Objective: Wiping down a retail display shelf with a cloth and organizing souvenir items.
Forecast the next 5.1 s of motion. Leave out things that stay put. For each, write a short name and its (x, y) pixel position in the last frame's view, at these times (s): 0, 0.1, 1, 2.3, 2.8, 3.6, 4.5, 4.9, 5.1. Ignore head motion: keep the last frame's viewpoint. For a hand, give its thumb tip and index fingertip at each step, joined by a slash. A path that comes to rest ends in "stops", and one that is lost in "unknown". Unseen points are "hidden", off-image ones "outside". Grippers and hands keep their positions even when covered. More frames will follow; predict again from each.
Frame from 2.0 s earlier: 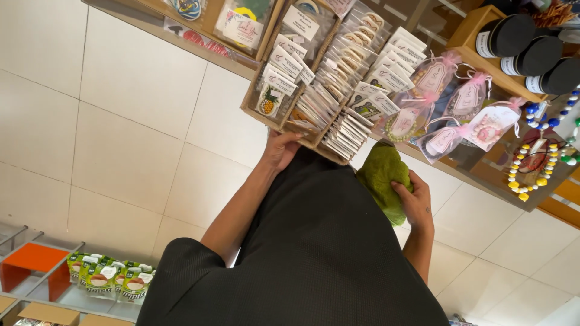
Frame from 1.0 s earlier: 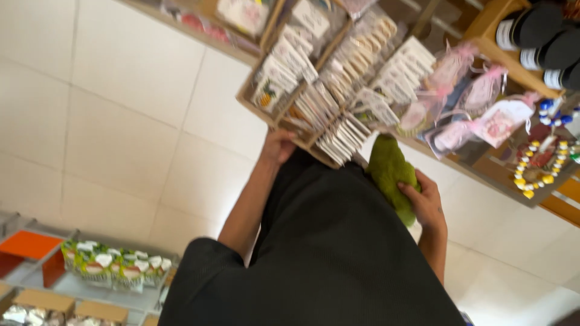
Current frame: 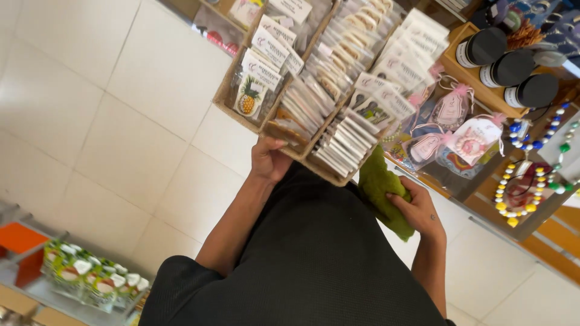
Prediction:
burlap tray of packaged magnets: (331, 72) (330, 53) outside outside outside outside outside outside outside
green cleaning cloth: (385, 192) (370, 192) (347, 110) (405, 39) (421, 25) (387, 11) (365, 23) outside (363, 9)
left hand: (281, 142)/(291, 115) (277, 128)/(286, 102) outside outside (229, 10)/outside (192, 15)/outside outside (158, 3)/outside (154, 0)/outside
right hand: (388, 196)/(387, 188) (370, 192)/(370, 182) (330, 124)/(343, 108) (370, 33)/(410, 11) (373, 25)/outside (349, 21)/outside (339, 48)/(358, 5) outside (332, 33)/outside

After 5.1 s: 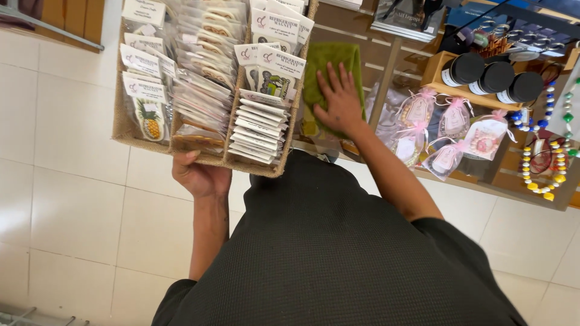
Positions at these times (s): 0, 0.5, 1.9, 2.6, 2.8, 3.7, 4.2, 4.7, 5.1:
burlap tray of packaged magnets: (212, 68) (216, 72) (224, 63) (228, 57) (227, 58) (244, 68) (248, 70) (273, 55) (302, 68)
green cleaning cloth: (333, 83) (343, 77) (324, 121) (340, 112) (362, 105) (349, 97) (386, 66) (346, 129) (346, 161)
left hand: (192, 154)/(192, 118) (195, 154)/(194, 118) (196, 153)/(196, 121) (199, 153)/(199, 121) (199, 152)/(200, 120) (211, 155)/(210, 121) (213, 158)/(212, 123) (228, 132)/(232, 98) (250, 133)/(258, 102)
right hand: (316, 107)/(321, 72) (323, 94)/(331, 62) (312, 152)/(301, 124) (334, 137)/(328, 112) (348, 118)/(349, 94) (338, 112)/(335, 87) (366, 77)/(372, 54) (338, 152)/(332, 141) (358, 167)/(350, 158)

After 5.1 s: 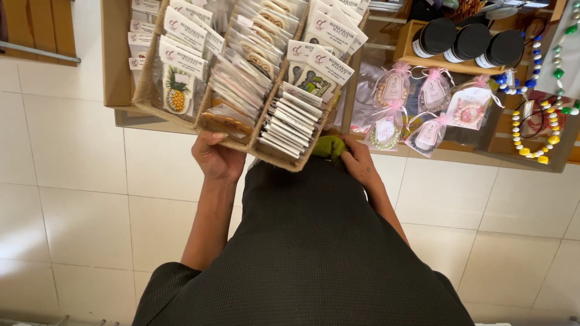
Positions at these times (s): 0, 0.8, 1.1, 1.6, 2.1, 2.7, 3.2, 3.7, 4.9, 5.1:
burlap tray of packaged magnets: (254, 62) (326, 80) (328, 87) (333, 84) (336, 76) (335, 77) (348, 56) stops
green cleaning cloth: (330, 148) (390, 163) (393, 164) (398, 165) (397, 167) (373, 172) (351, 179) (323, 162) (263, 113) (266, 112)
cardboard box of keychains: (136, 45) (136, 45) (136, 45) (136, 45) (136, 45) (136, 45) (136, 45) (136, 45) (148, 43) (126, 37)
left hand: (219, 135)/(224, 100) (298, 145)/(301, 122) (308, 145)/(310, 134) (318, 145)/(317, 139) (321, 128)/(313, 116) (323, 137)/(324, 141) (319, 144)/(311, 157) (239, 167)/(236, 151) (140, 75)/(143, 66) (132, 82)/(146, 65)
right hand: (342, 152)/(334, 143) (407, 171)/(399, 161) (415, 170)/(403, 160) (423, 175)/(411, 163) (421, 178)/(410, 164) (396, 182)/(388, 171) (374, 185)/(365, 178) (332, 168)/(328, 154) (261, 104)/(274, 86) (270, 104)/(273, 92)

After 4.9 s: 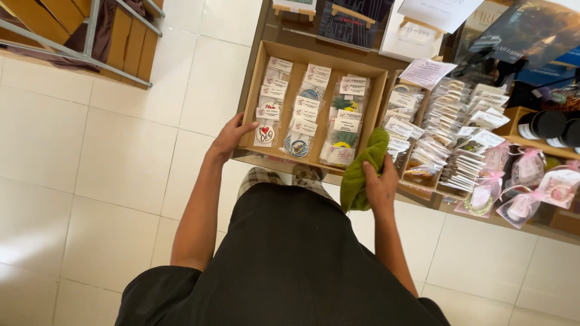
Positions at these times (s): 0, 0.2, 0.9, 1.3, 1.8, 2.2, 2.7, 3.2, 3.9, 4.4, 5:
green cleaning cloth: (364, 170) (365, 170) (371, 160) (342, 143) (337, 132) (337, 120) (355, 88) (333, 110) (343, 121) (347, 114) (314, 105)
cardboard box of keychains: (310, 109) (308, 110) (263, 88) (210, 53) (194, 52) (196, 52) (196, 49) (201, 53) (187, 57) (181, 57) (183, 62)
left hand: (257, 124)/(251, 115) (252, 129)/(257, 115) (200, 127)/(212, 111) (163, 116)/(175, 97) (150, 121)/(162, 98) (153, 122)/(163, 98) (153, 126)/(163, 103) (156, 126)/(166, 101) (150, 131)/(159, 107) (149, 132)/(157, 107) (153, 134)/(161, 109)
right hand: (367, 163)/(376, 149) (372, 163)/(372, 153) (349, 170)/(378, 160) (311, 153)/(333, 136) (309, 136)/(335, 119) (309, 127)/(332, 107) (331, 87)/(359, 68) (308, 120)/(327, 94) (316, 128)/(331, 105) (367, 115)/(360, 106) (313, 119)/(325, 99)

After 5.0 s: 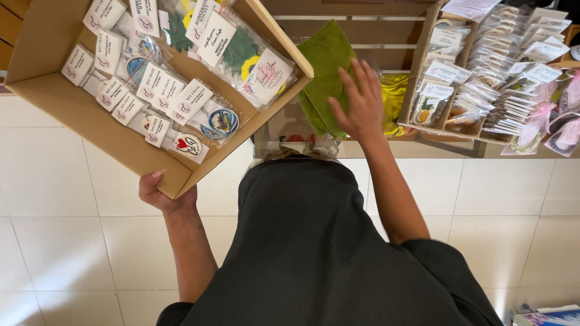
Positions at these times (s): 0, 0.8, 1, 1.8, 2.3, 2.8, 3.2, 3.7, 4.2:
green cleaning cloth: (328, 80) (357, 93) (363, 65) (321, 41) (268, 56) (293, 138) (324, 124) (361, 83) (338, 44)
cardboard box of keychains: (159, 72) (156, 70) (149, 76) (130, 101) (131, 107) (152, 90) (171, 75) (163, 81) (144, 82)
left hand: (157, 172)/(153, 136) (156, 172)/(151, 139) (154, 179)/(147, 144) (147, 200)/(137, 169) (143, 205)/(133, 174) (148, 184)/(145, 152) (152, 169)/(154, 137) (150, 176)/(151, 144) (142, 183)/(136, 150)
right hand: (330, 98)/(341, 68) (334, 103)/(349, 71) (343, 74)/(357, 42) (299, 49)/(311, 13) (255, 76)/(248, 45) (266, 147)/(264, 126) (300, 138)/(306, 115) (337, 88)/(355, 57) (316, 53)/(329, 20)

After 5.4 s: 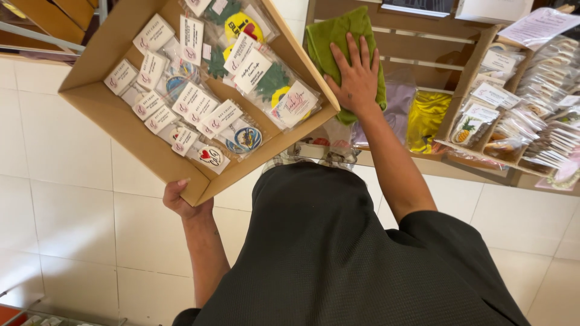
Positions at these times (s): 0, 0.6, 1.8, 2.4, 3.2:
green cleaning cloth: (346, 62) (400, 155) (434, 183) (432, 197) (432, 202)
cardboard box of keychains: (199, 83) (283, 72) (351, 98) (357, 95) (367, 103)
left hand: (180, 181)/(180, 150) (234, 152)/(240, 127) (295, 145)/(297, 112) (298, 147)/(300, 113) (306, 142)/(305, 122)
right hand: (326, 77)/(333, 43) (382, 158)/(387, 138) (448, 165)/(462, 167) (442, 182)/(453, 182) (444, 194)/(468, 180)

